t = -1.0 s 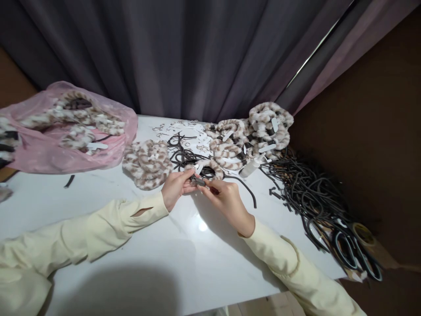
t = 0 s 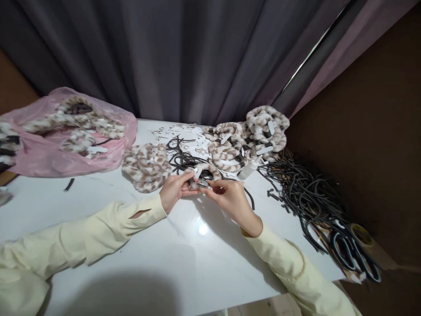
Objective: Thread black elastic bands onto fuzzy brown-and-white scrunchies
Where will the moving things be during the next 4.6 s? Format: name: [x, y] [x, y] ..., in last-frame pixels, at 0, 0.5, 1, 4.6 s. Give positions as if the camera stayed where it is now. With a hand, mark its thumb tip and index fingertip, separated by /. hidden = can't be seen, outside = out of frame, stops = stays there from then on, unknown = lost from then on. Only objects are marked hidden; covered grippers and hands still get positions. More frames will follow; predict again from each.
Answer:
fuzzy brown-and-white scrunchie: [205, 175] [205, 175] [206, 175] [188, 188]
pink thread snips: [207, 185] [207, 186] [205, 187] [259, 223]
left hand: [194, 173]/[198, 179] [194, 174]/[199, 179] [195, 175]/[197, 180] [188, 198]/[183, 197]
right hand: [205, 188]/[208, 192] [204, 188]/[210, 196] [201, 190]/[208, 198] [249, 192]/[251, 186]

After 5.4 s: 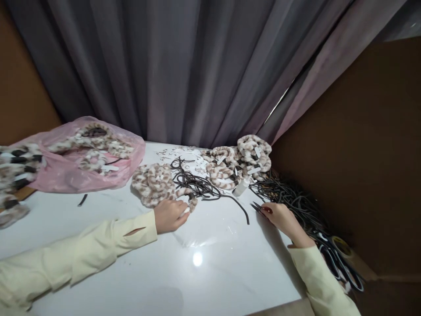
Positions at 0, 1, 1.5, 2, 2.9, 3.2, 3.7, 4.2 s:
fuzzy brown-and-white scrunchie: [187, 200] [188, 197] [195, 193] [183, 211] [181, 212] [182, 215] [195, 213] [198, 214]
black elastic band: [237, 201] [230, 208] [225, 198] [219, 206] [197, 193] [198, 195] [199, 201] [196, 204]
left hand: [188, 212]/[182, 213] [188, 207]/[183, 207] [197, 195]/[189, 200] [199, 195]/[193, 211] [200, 184]/[197, 208] [202, 190]/[196, 211] [192, 204]/[192, 210] [194, 208]/[194, 213]
right hand: [267, 210]/[265, 215] [221, 186]/[223, 188] [217, 174]/[218, 177] [205, 191]/[201, 193] [203, 198]/[196, 205] [204, 198]/[198, 206] [199, 202]/[195, 205] [203, 203]/[205, 209]

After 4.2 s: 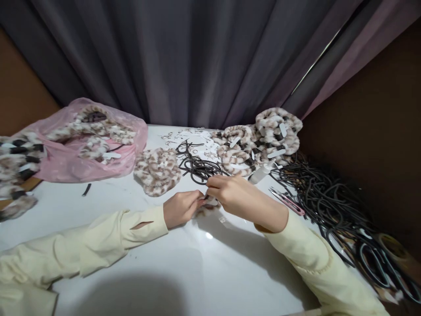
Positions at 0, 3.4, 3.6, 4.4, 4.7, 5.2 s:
fuzzy brown-and-white scrunchie: [207, 206] [210, 201] [205, 201] [200, 203] [207, 192] [208, 194]
black elastic band: [205, 195] [236, 194] [236, 194] [233, 190] [206, 197] [206, 197]
left hand: [203, 199]/[203, 203] [203, 201]/[205, 199] [203, 192]/[200, 193] [209, 189]/[203, 193] [201, 190]/[199, 193] [194, 191]/[202, 192]

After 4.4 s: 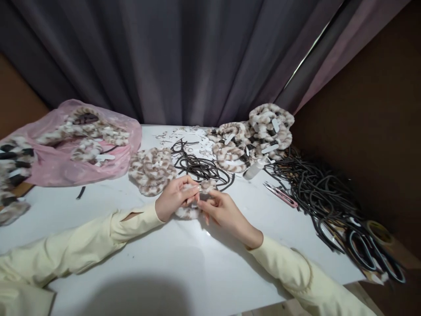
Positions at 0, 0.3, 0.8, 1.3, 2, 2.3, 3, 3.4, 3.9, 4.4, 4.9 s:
fuzzy brown-and-white scrunchie: [195, 200] [202, 189] [203, 191] [201, 190] [209, 207] [209, 208] [204, 198] [202, 200] [204, 190] [206, 195] [202, 199]
black elastic band: [227, 186] [201, 194] [201, 194] [197, 201] [210, 203] [210, 205] [205, 194] [205, 192] [200, 190] [200, 198] [197, 207]
left hand: [203, 186]/[198, 190] [196, 188]/[194, 190] [189, 189]/[197, 189] [181, 194]/[191, 195] [189, 208]/[207, 210] [186, 209]/[213, 204] [204, 194]/[201, 193] [208, 197]/[199, 197] [195, 190]/[195, 193] [199, 190]/[195, 196] [199, 202]/[198, 205]
right hand: [197, 201]/[201, 206] [197, 199]/[200, 209] [203, 202]/[200, 207] [205, 210]/[203, 216] [212, 192]/[212, 202] [207, 194]/[206, 201] [206, 203]/[203, 189] [207, 201]/[199, 194] [208, 210]/[202, 202] [198, 201]/[207, 226] [198, 214]/[200, 230]

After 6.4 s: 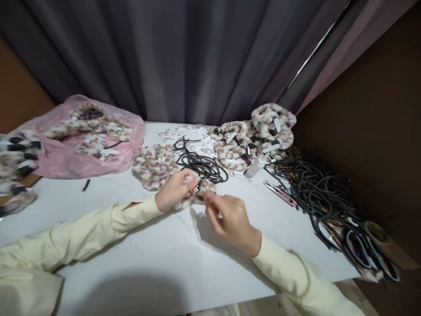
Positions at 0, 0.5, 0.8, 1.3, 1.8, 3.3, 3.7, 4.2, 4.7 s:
fuzzy brown-and-white scrunchie: [197, 194] [199, 199] [203, 191] [203, 195] [202, 213] [206, 211] [195, 194] [198, 202] [205, 200]
black elastic band: [199, 190] [203, 191] [201, 194] [209, 195] [209, 190] [219, 185] [213, 181] [207, 192] [212, 191]
left hand: [203, 179]/[195, 185] [205, 182]/[198, 189] [196, 186]/[197, 192] [199, 188]/[201, 194] [210, 198]/[203, 203] [196, 201]/[197, 212] [198, 179]/[191, 181] [208, 192]/[202, 195] [215, 198]/[199, 199]
right hand: [209, 203]/[202, 194] [198, 198]/[204, 212] [199, 200]/[202, 216] [220, 198]/[212, 201] [222, 195]/[214, 197] [205, 203]/[210, 206] [207, 204]/[200, 196] [206, 198]/[202, 206] [214, 199]/[216, 212]

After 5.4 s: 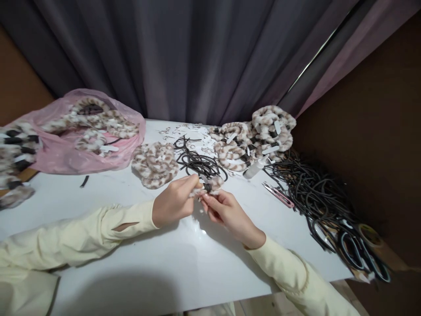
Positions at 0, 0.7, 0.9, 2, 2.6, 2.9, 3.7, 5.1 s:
fuzzy brown-and-white scrunchie: [207, 187] [203, 184] [203, 185] [211, 217] [202, 201] [198, 197] [207, 194] [209, 201]
black elastic band: [207, 187] [203, 185] [202, 194] [215, 211] [214, 189] [204, 189] [204, 195] [214, 197]
left hand: [187, 193]/[197, 195] [186, 184]/[197, 184] [183, 188]/[195, 188] [190, 212]/[216, 210] [204, 186]/[196, 188] [200, 190]/[194, 187] [198, 191]/[199, 194] [211, 204]/[205, 200]
right hand: [203, 194]/[206, 208] [203, 201]/[203, 208] [208, 207]/[206, 216] [205, 198]/[217, 208] [222, 184]/[218, 178] [202, 200]/[201, 199] [208, 207]/[209, 211] [213, 189]/[210, 197]

